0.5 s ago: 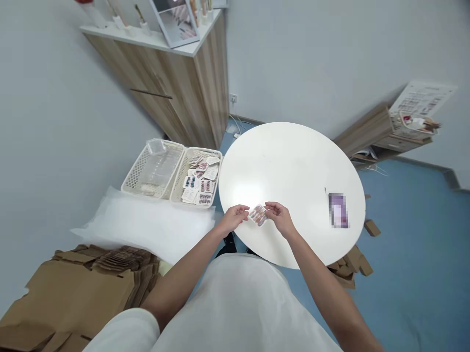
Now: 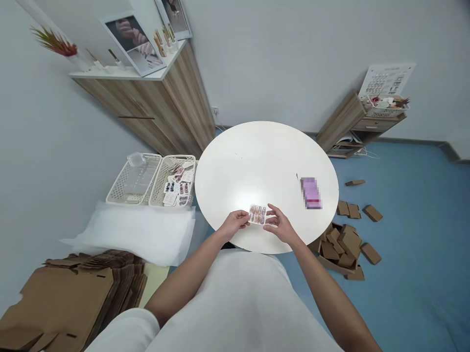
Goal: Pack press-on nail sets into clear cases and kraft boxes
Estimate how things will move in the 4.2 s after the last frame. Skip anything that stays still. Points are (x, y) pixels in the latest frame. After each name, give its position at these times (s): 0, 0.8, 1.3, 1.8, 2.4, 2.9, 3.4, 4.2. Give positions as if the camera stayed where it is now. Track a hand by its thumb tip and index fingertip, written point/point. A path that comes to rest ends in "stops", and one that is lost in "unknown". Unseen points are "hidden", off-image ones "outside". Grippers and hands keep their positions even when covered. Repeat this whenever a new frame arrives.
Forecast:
card of pink press-on nails: (258, 214) (255, 220) (259, 216) (259, 223) (230, 207) (213, 197) (213, 197) (207, 189)
left hand: (251, 216)/(250, 219) (251, 218)/(250, 218) (253, 222)/(251, 215) (255, 234)/(258, 212) (226, 218)/(225, 199) (209, 205)/(209, 192) (208, 205)/(208, 191) (207, 201)/(202, 187)
right hand: (265, 227)/(268, 205) (266, 225)/(267, 208) (267, 217)/(266, 215) (263, 215)/(259, 215) (238, 217)/(236, 198) (220, 204)/(218, 191) (220, 204)/(218, 191) (209, 199)/(218, 184)

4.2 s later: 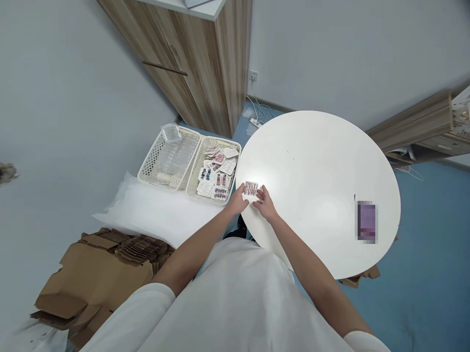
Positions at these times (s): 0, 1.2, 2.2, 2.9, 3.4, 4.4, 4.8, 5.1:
clear hinged plastic case: hidden hidden hidden (166, 176) (160, 173) (234, 267) (290, 278) (325, 263)
left hand: (247, 201)/(243, 183) (228, 243)/(223, 229) (165, 225)/(162, 212) (161, 180)/(156, 167) (156, 179)/(151, 165) (230, 257)/(234, 255) (292, 268)/(291, 256) (315, 266)/(310, 240)
right hand: (254, 203)/(264, 185) (250, 236)/(246, 227) (183, 203)/(181, 196) (171, 180)/(168, 174) (167, 177)/(166, 173) (251, 269)/(249, 247) (304, 282)/(300, 264) (341, 275)/(334, 260)

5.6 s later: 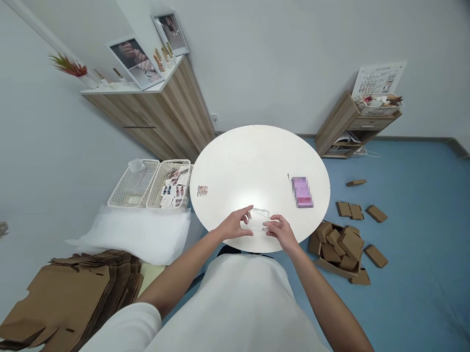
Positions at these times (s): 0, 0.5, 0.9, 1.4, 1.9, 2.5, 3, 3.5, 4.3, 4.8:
clear hinged plastic case: (258, 220) (255, 215) (251, 215) (255, 213) (255, 216) (256, 217) (256, 214) (257, 212) (257, 204) (257, 200)
left hand: (253, 235)/(254, 207) (250, 227)/(253, 203) (245, 228)/(250, 204) (250, 226)/(252, 203) (251, 226)/(252, 210) (252, 228)/(253, 211) (253, 226)/(255, 211) (252, 228)/(253, 217) (253, 222)/(250, 210) (219, 212)/(219, 205)
right hand: (269, 224)/(271, 220) (260, 230)/(261, 216) (257, 229)/(258, 217) (261, 225)/(261, 214) (260, 226)/(259, 217) (261, 227)/(261, 217) (262, 219)/(263, 213) (263, 202)/(263, 205) (264, 216)/(262, 212) (241, 209)/(244, 198)

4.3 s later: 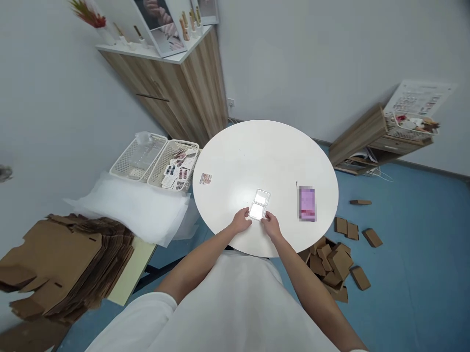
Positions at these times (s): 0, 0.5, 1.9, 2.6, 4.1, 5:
card of pink press-on nails: (206, 179) (206, 179) (209, 181) (243, 208) (259, 211) (262, 217)
left hand: (250, 223)/(250, 209) (220, 205)/(220, 197) (203, 186)/(207, 175) (237, 215)/(242, 197) (253, 218)/(255, 202) (254, 217)/(254, 209)
right hand: (264, 220)/(262, 214) (243, 207)/(247, 196) (213, 186)/(215, 178) (247, 208)/(250, 202) (263, 222)/(265, 205) (271, 222)/(271, 213)

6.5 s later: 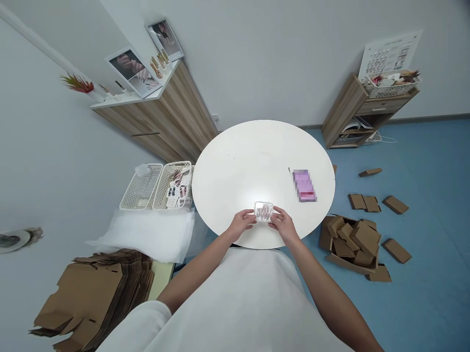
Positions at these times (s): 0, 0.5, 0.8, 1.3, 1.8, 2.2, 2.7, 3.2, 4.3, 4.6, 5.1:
card of pink press-on nails: (264, 212) (262, 213) (257, 214) (229, 207) (207, 193) (202, 185) stops
clear hinged plastic case: (264, 212) (261, 213) (258, 212) (229, 207) (207, 193) (202, 184) stops
white foam wrap sheet: (148, 233) (148, 233) (148, 233) (148, 233) (148, 233) (148, 233) (148, 233) (148, 233) (154, 229) (149, 229) (136, 232)
left hand: (255, 216)/(255, 212) (255, 218)/(254, 217) (251, 217)/(250, 213) (227, 214)/(223, 207) (205, 198)/(201, 193) (204, 194)/(198, 187) (205, 199)/(196, 191) (194, 235)/(193, 229) (170, 247)/(164, 242) (168, 244)/(164, 242) (149, 235)/(154, 233)
right hand: (271, 216)/(273, 208) (268, 217)/(271, 209) (263, 216)/(266, 210) (232, 211)/(237, 203) (206, 196)/(212, 189) (202, 189)/(203, 188) (205, 195)/(212, 187) (198, 221)/(200, 217) (169, 228)/(174, 219) (161, 227)/(165, 225) (147, 237)/(150, 236)

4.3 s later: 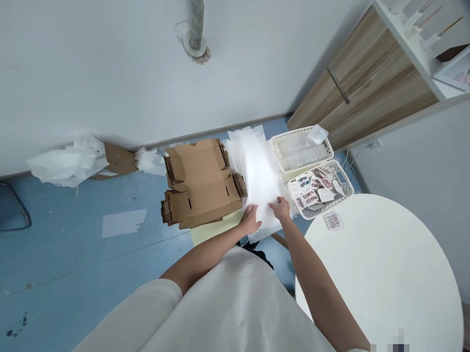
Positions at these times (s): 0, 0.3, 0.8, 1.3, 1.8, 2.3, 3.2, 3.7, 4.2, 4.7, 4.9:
white foam wrap sheet: (261, 183) (261, 181) (263, 179) (261, 178) (261, 182) (263, 183) (330, 236) (323, 275) (321, 273) stops
left hand: (261, 223)/(259, 207) (263, 219)/(258, 205) (271, 203)/(271, 202) (271, 205)/(271, 207) (271, 210)/(269, 202) (265, 211)/(260, 201) (310, 247)/(308, 235) (318, 284)/(322, 268) (319, 294)/(328, 287) (318, 293)/(327, 287) (324, 277)/(331, 267)
right hand: (272, 204)/(277, 199) (274, 201)/(275, 200) (273, 208)/(271, 207) (271, 212)/(275, 203) (287, 205)/(284, 202) (289, 206)/(285, 201) (351, 296)/(353, 286) (344, 337)/(341, 324) (336, 333)/(339, 322) (337, 334)/(341, 324) (340, 314)/(343, 305)

